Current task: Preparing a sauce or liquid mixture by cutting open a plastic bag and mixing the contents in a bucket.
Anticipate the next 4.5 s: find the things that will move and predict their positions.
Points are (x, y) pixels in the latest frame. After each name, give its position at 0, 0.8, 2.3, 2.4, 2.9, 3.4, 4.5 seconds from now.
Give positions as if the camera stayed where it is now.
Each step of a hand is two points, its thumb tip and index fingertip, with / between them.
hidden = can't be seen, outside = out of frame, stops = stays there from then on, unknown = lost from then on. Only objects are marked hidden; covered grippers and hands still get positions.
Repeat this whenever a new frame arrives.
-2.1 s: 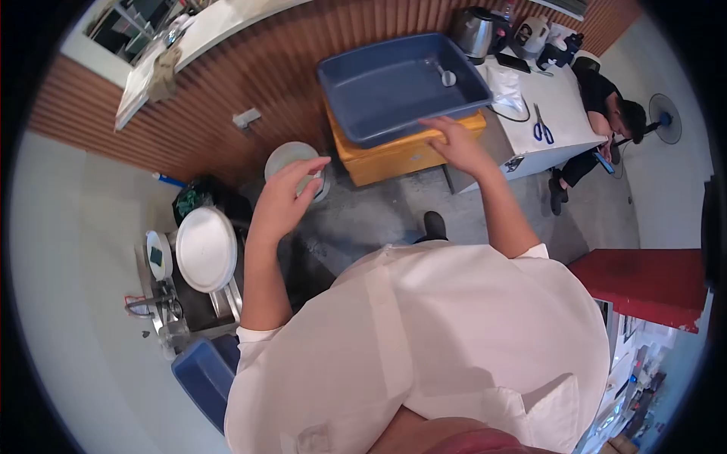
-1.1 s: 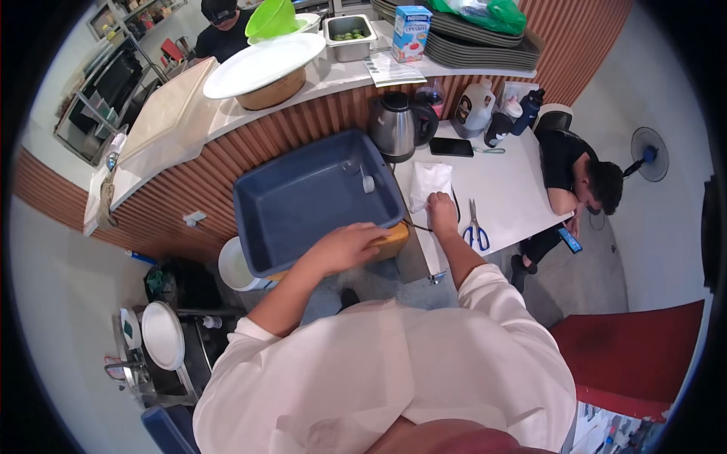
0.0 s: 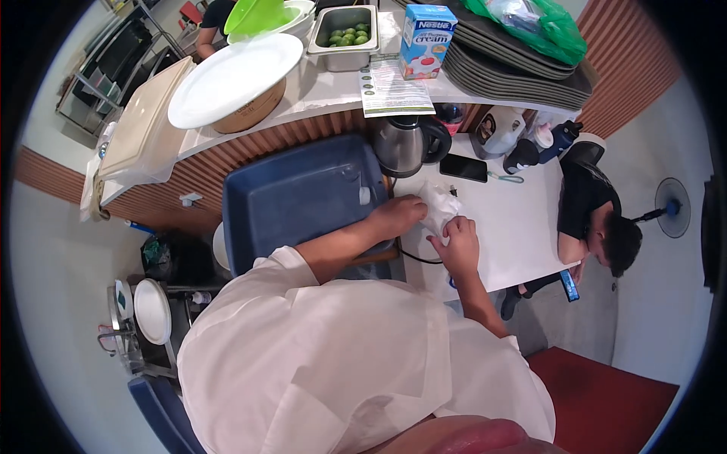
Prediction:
clear plastic bag of white powder: (440, 208) (447, 211) (445, 227) (446, 226) (440, 224) (431, 226) (431, 232)
blue-handled scissors: (470, 268) (470, 268) (470, 268) (470, 268) (471, 263) (481, 264) (465, 245)
left hand: (418, 218)/(421, 216) (431, 187)/(431, 185) (446, 208)/(449, 207) (451, 206)/(452, 205) (456, 194)/(453, 193) (456, 208)/(454, 208) (459, 212)/(458, 211)
right hand: (439, 236)/(449, 232) (476, 203)/(484, 204) (481, 220)/(479, 220) (473, 259)/(481, 259) (473, 275)/(478, 274) (466, 266)/(474, 260) (458, 253)/(470, 251)

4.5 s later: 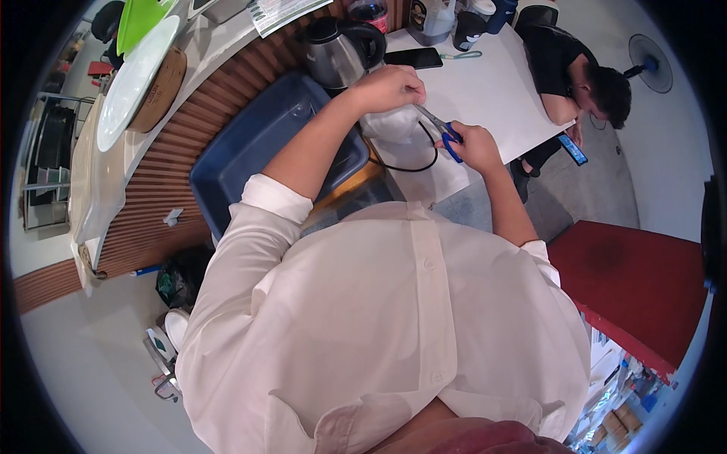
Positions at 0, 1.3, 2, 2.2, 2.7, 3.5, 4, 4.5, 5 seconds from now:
clear plastic bag of white powder: (391, 121) (391, 121) (397, 123) (397, 120) (400, 127) (377, 115) (359, 151) (303, 186) (304, 245)
blue-handled scissors: (443, 131) (431, 132) (434, 129) (449, 132) (456, 140) stops
dark blue plastic tub: (267, 153) (267, 153) (267, 153) (267, 153) (267, 153) (267, 153) (272, 168) (275, 157) (272, 161)
left hand: (420, 98)/(420, 98) (419, 93)/(421, 97) (420, 91)/(419, 88) (415, 86)/(415, 83) (409, 74)/(406, 69) (298, 96)/(299, 95) (200, 211)/(198, 206) (225, 211)/(222, 207) (230, 230)/(227, 223)
right hand: (440, 142)/(452, 137) (430, 143)/(441, 142) (431, 140)/(439, 141) (449, 145)/(458, 146) (421, 125)/(429, 101) (397, 114)/(398, 113) (376, 129)/(379, 122) (325, 171)/(329, 164) (318, 222)/(314, 222)

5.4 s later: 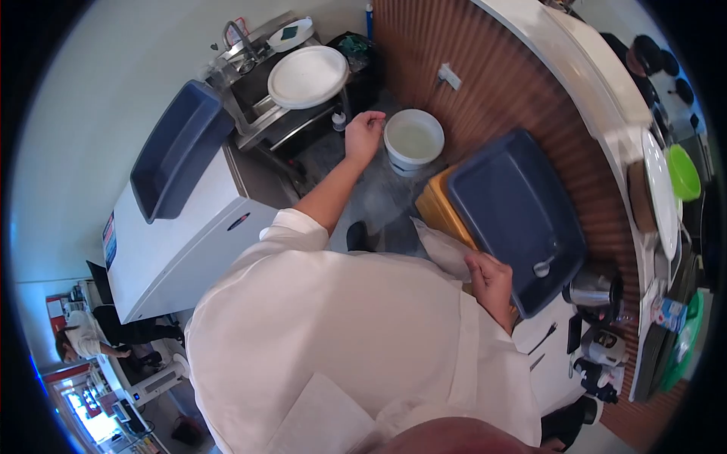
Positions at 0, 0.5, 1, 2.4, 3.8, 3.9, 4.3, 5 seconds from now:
clear plastic bag of white powder: (444, 250) (380, 152) (382, 97) (384, 81) (305, 131) (305, 129) (311, 118) (380, 87)
round white bucket lid: (308, 76) (308, 76) (308, 76) (312, 101) (185, 100) (185, 99) (188, 93) (188, 93)
left hand: (379, 122)/(381, 116) (331, 84)/(332, 77) (324, 40)/(323, 38) (276, 108)/(274, 108) (173, 122)/(168, 138) (172, 118)/(164, 138) (150, 98)/(133, 107) (338, 33)/(343, 29)
right hand: (470, 260)/(469, 255) (405, 159)/(405, 157) (408, 98)/(403, 97) (404, 80)/(402, 79) (322, 120)/(325, 123) (322, 121)/(325, 123) (329, 110)/(332, 112) (401, 87)/(401, 88)

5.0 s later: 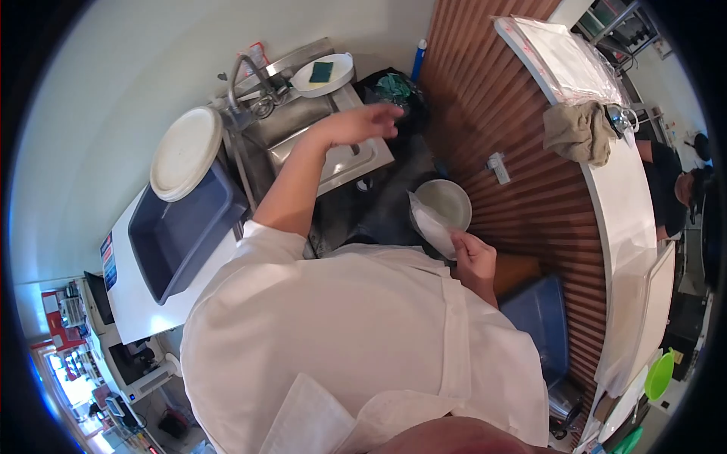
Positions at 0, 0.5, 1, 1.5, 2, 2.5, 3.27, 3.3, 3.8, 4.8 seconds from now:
clear plastic bag of white powder: (433, 226) (447, 201) (453, 194) (446, 201) (449, 209) (450, 229) (444, 291) (444, 290) (445, 266) (456, 267)
long blue-handled stirrer: (418, 61) (418, 61) (419, 53) (436, 72) (434, 81) (456, 23) (549, 249) (540, 234) (507, 201) (471, 284)
left hand: (395, 131)/(401, 115) (415, 63)/(414, 66) (430, 53)/(425, 50) (444, 78)/(436, 66) (441, 88)/(433, 80) outside (567, 232)/(568, 204) (561, 237)/(559, 211) (525, 208)/(523, 190) (469, 214)/(483, 216)
right hand: (457, 239)/(455, 233) (470, 215)/(469, 209) (470, 214)/(469, 204) (468, 228)/(468, 220) (466, 235)/(466, 226) (464, 255)/(465, 246) (459, 313)/(458, 306) (459, 312)/(458, 305) (457, 292)/(457, 286) (466, 290)/(466, 284)

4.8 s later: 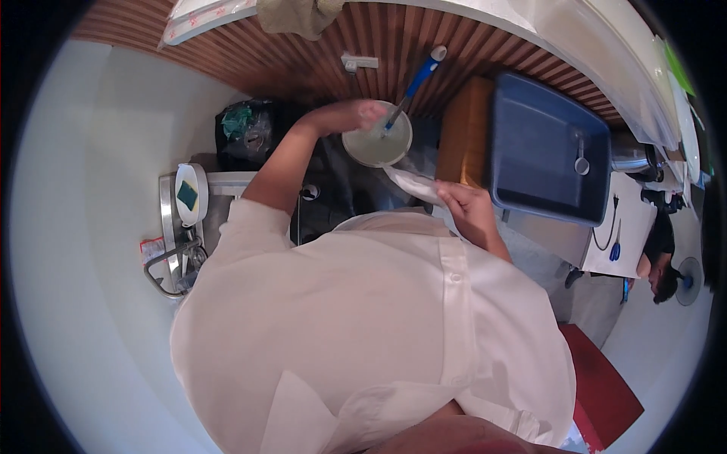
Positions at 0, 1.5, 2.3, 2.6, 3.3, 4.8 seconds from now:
clear plastic bag of white powder: (415, 185) (508, 102) (518, 97) stops
left hand: (375, 133)/(388, 115) (509, 83)/(510, 70) (510, 130)/(530, 99) (500, 130)/(516, 118) (560, 326)/(565, 330) (516, 442)/(510, 445)
right hand: (443, 192)/(439, 185) (527, 90)/(525, 90) (533, 161)/(523, 160) (542, 209)/(540, 218) (525, 353)/(531, 345) (497, 451)/(499, 452)

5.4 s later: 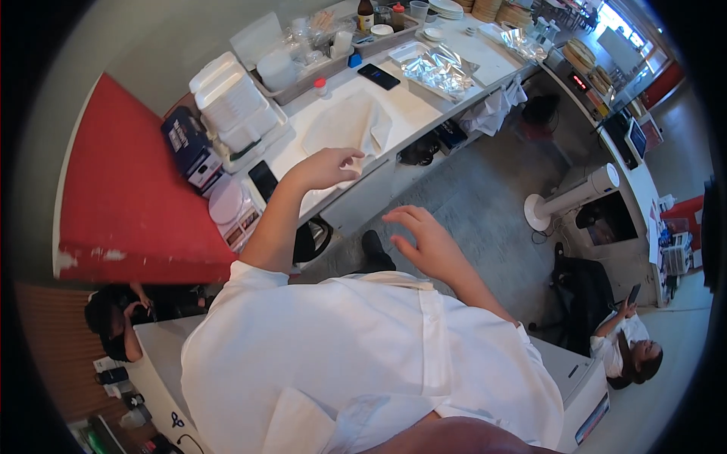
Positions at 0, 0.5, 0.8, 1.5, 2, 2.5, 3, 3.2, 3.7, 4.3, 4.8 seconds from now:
left hand: (356, 178)/(360, 157) (376, 144)/(374, 134) (356, 161)/(356, 154) (355, 153)/(356, 149) (366, 145)/(358, 141) (296, 184)/(290, 175) (296, 408)/(284, 404) (301, 439)/(292, 436) outside outside outside
right hand: (399, 239)/(392, 218) (390, 129)/(391, 111) (376, 95)/(381, 73) (386, 98)/(389, 84) (365, 116)/(363, 95) (344, 178)/(337, 181) (323, 395)/(320, 396) (319, 433)/(316, 435) outside outside outside

